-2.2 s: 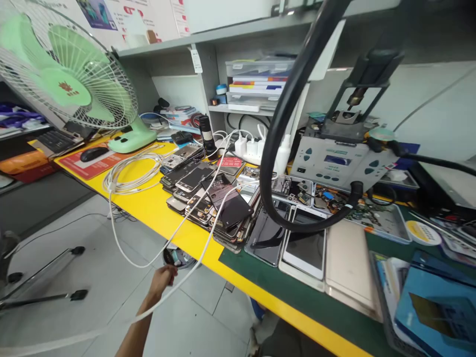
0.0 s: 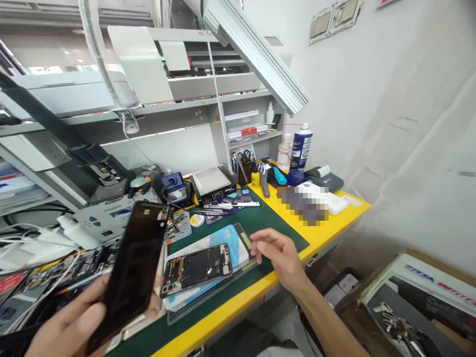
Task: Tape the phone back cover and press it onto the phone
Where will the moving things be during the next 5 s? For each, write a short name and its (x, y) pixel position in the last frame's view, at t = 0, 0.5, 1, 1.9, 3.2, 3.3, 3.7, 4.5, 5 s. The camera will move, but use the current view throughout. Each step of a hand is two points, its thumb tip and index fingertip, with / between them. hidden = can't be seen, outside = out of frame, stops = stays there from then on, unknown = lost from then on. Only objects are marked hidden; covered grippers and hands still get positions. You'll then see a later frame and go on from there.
blue glossy phone back cover: (211, 298) (241, 321) (248, 230) (200, 264) (200, 267) (200, 267) (198, 266) stops
right hand: (257, 247)/(249, 244) outside/(215, 321) (255, 261)/(238, 239) (210, 273)/(199, 257) (210, 275)/(194, 264) stops

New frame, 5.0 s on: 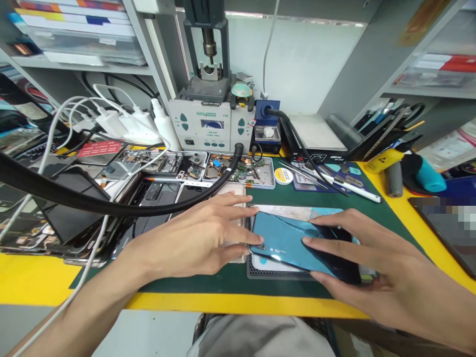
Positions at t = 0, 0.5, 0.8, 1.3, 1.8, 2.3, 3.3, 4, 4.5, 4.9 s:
blue glossy phone back cover: (301, 247) (297, 246) (295, 245) (297, 246) (297, 248) (303, 245) (363, 314) outside outside outside
opened phone body: hidden hidden hidden hidden (303, 254) (311, 255) (391, 350) hidden hidden hidden
left hand: (247, 256)/(262, 244) (248, 253)/(262, 247) (249, 248)/(266, 243) (253, 246)/(267, 244) (250, 249)/(267, 238) (254, 243)/(269, 233) (282, 316)/(300, 304) (244, 308)/(292, 322) (235, 295)/(287, 324) (260, 285)/(286, 260)
right hand: (322, 271)/(304, 247) (329, 275)/(308, 247) (351, 287)/(330, 240) (346, 286)/(335, 247) (351, 278)/(338, 263) (364, 282)/(353, 274) outside/(437, 351) unknown

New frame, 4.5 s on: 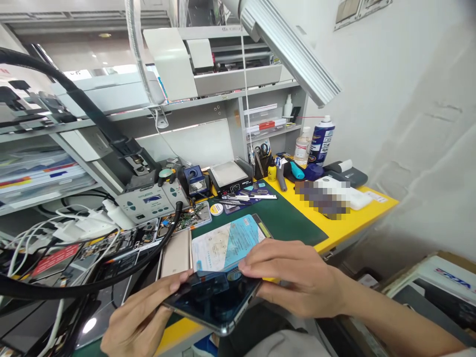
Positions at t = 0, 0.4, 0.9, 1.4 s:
blue glossy phone back cover: (213, 297) (215, 298) (207, 275) (200, 278)
opened phone body: (213, 301) (215, 302) (207, 276) (200, 278)
left hand: (166, 294)/(181, 284) (177, 278)/(178, 254) (196, 275)/(200, 268) (198, 287)/(205, 276)
right hand: (259, 287)/(242, 278) (263, 299)/(244, 289) (258, 298)/(233, 278) (236, 295)/(239, 314)

